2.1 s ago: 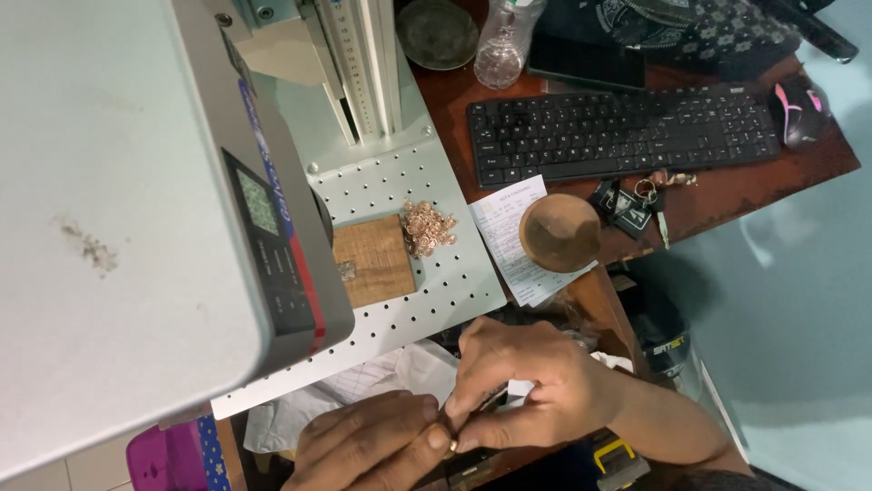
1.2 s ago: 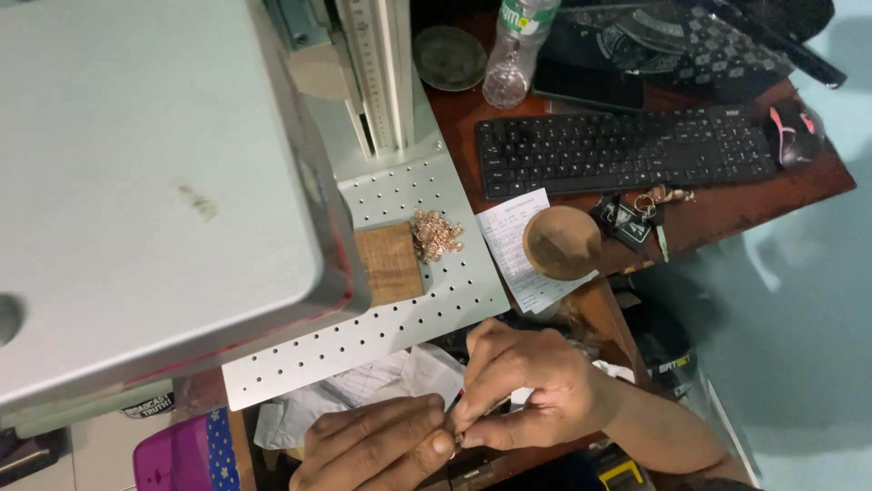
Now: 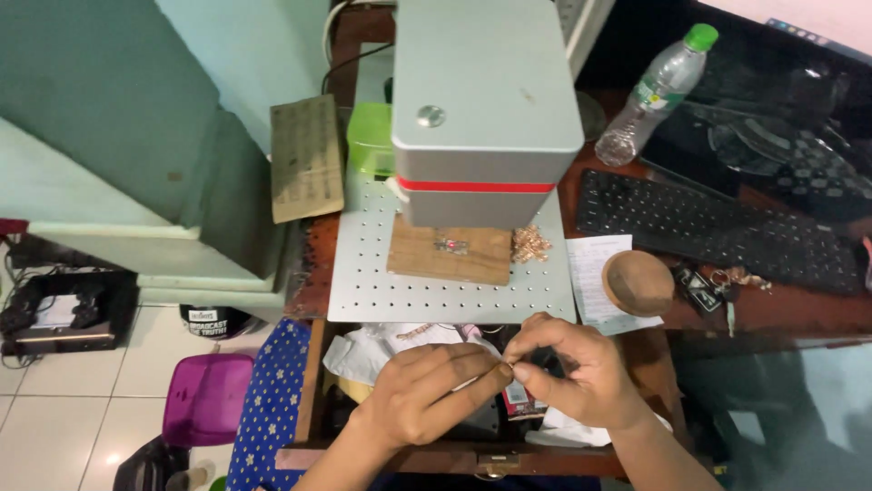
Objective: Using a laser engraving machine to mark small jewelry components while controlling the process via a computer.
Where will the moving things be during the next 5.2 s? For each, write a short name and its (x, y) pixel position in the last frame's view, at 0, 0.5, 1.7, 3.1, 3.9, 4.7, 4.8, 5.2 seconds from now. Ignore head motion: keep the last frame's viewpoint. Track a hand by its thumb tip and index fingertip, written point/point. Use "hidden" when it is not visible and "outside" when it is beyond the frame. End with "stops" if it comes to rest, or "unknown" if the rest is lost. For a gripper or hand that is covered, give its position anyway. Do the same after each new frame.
wooden block: (450, 250) (450, 250) (445, 236) (426, 228) hidden hidden hidden hidden
pile of small rose-gold jewelry pieces: (530, 244) (530, 244) (506, 253) (510, 258) (449, 260) (425, 270) stops
left hand: (489, 380)/(506, 370) (462, 319)/(451, 234) (442, 266)/(416, 193) (362, 309)/(346, 271) (417, 238)/(408, 210) (564, 451)/(572, 423) (563, 443)/(569, 416) (558, 462)/(593, 440)
right hand: (517, 368)/(512, 354) (537, 281)/(539, 258) (501, 261)/(495, 245) (491, 266)/(489, 245) (454, 279)/(444, 274) (470, 263)/(459, 259) (484, 260)/(493, 265) (528, 268)/(520, 252)

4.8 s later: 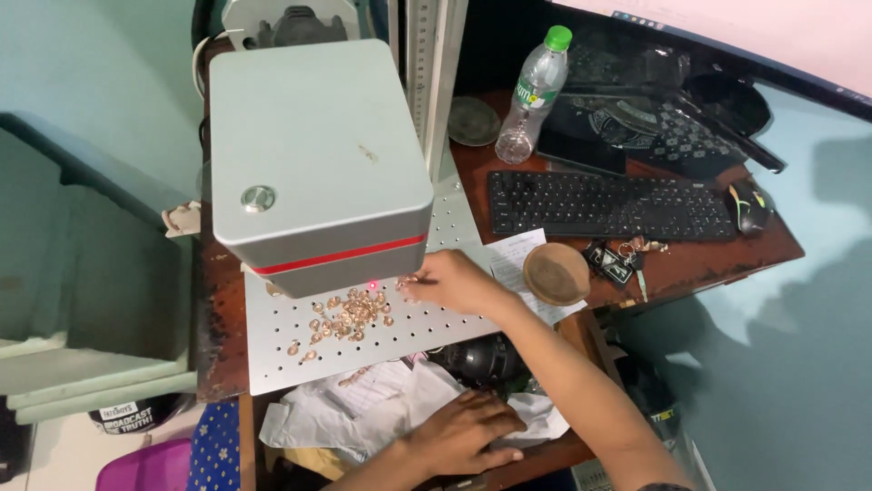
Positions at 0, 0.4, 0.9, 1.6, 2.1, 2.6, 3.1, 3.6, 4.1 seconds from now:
left hand: (520, 457)/(521, 426) (519, 479)/(548, 443) (511, 476)/(549, 445) (511, 475)/(544, 444) unknown
right hand: (404, 293)/(414, 295) (450, 290)/(440, 274) (425, 299)/(428, 309) (498, 208)/(486, 198) (464, 216)/(474, 187) (424, 278)/(422, 279) (425, 280)/(416, 283) (414, 290)/(438, 304) (419, 282)/(435, 291)

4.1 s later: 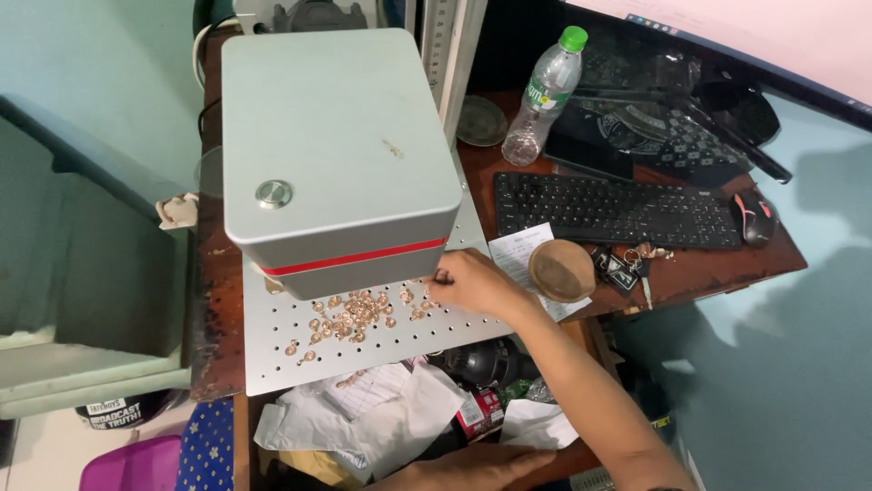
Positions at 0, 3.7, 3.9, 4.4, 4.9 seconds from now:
right hand: (428, 286)/(445, 295) (414, 270)/(408, 265) (417, 269)/(412, 265) (451, 232)/(449, 235) (448, 239)/(445, 237)

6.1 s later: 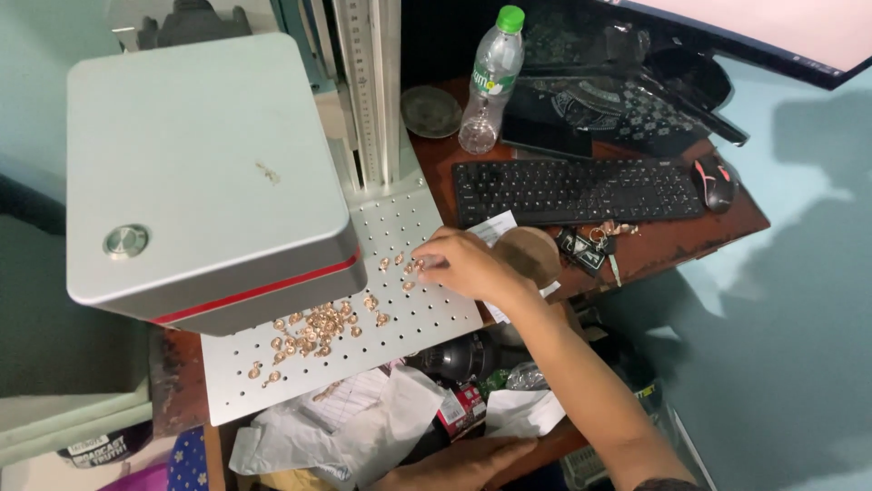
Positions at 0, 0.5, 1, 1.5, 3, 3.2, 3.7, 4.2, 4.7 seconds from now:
smartphone in green case: (548, 138) (548, 138) (548, 138) (548, 138) (430, 447) (368, 466) (403, 411) hidden hidden
right hand: (420, 280)/(411, 259) (464, 262)/(470, 213) (693, 307)/(683, 294) (526, 131)/(555, 68) (430, 421)/(395, 409) (357, 441)/(352, 428) (480, 414)/(448, 399) (742, 172)/(758, 158) (719, 169)/(737, 156)

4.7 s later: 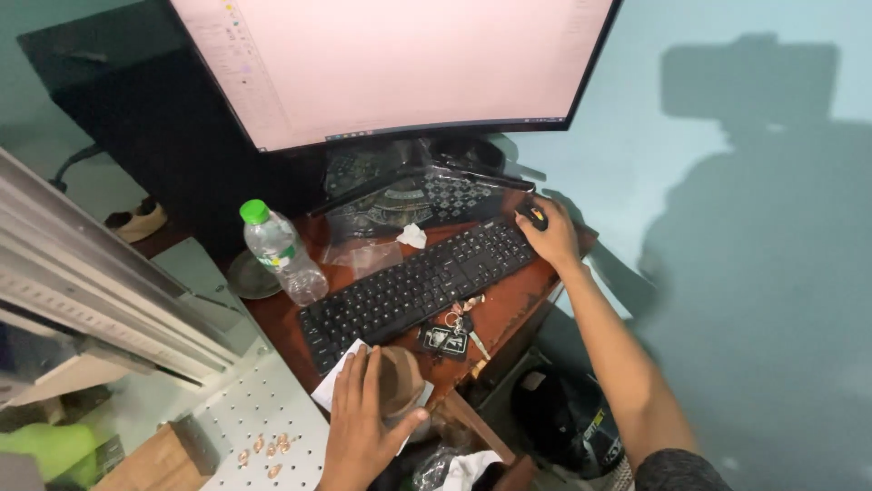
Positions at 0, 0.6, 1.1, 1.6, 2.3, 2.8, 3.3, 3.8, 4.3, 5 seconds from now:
left hand: (424, 410)/(377, 348) (396, 406)/(363, 359) (399, 401)/(366, 354) (396, 404)/(363, 356) (394, 404)/(361, 356) (388, 402)/(359, 358) (358, 351)/(333, 326) (350, 355)/(337, 331) stops
right hand: (520, 217)/(532, 199) (523, 219)/(527, 200) (530, 215)/(534, 197) (529, 214)/(532, 199) (528, 214)/(531, 199) (523, 218)/(526, 202) stops

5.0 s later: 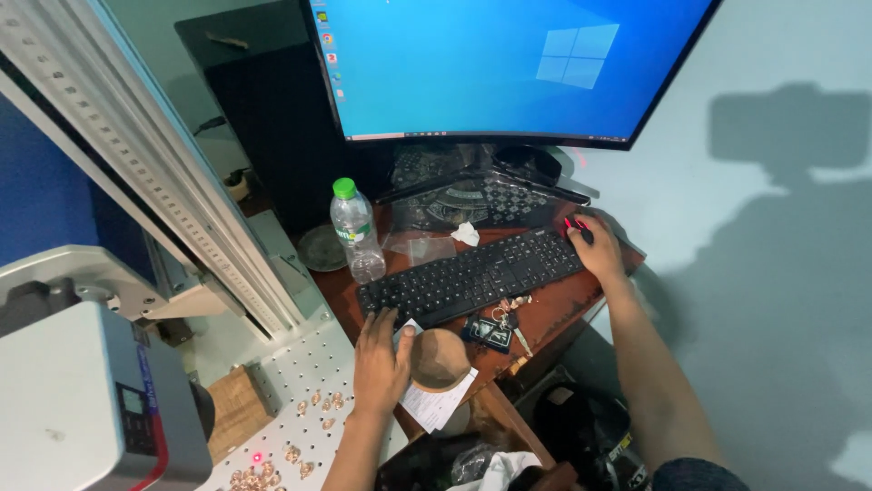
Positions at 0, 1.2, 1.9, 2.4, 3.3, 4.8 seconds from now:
left hand: (410, 330)/(395, 310) (407, 332)/(394, 310) (405, 327)/(392, 310) (411, 328)/(397, 309) (417, 347)/(412, 317) outside
right hand: (572, 227)/(574, 215) (569, 226)/(572, 214) (577, 225)/(584, 210) (587, 216)/(602, 211) (589, 217)/(599, 212) (597, 218)/(605, 215)

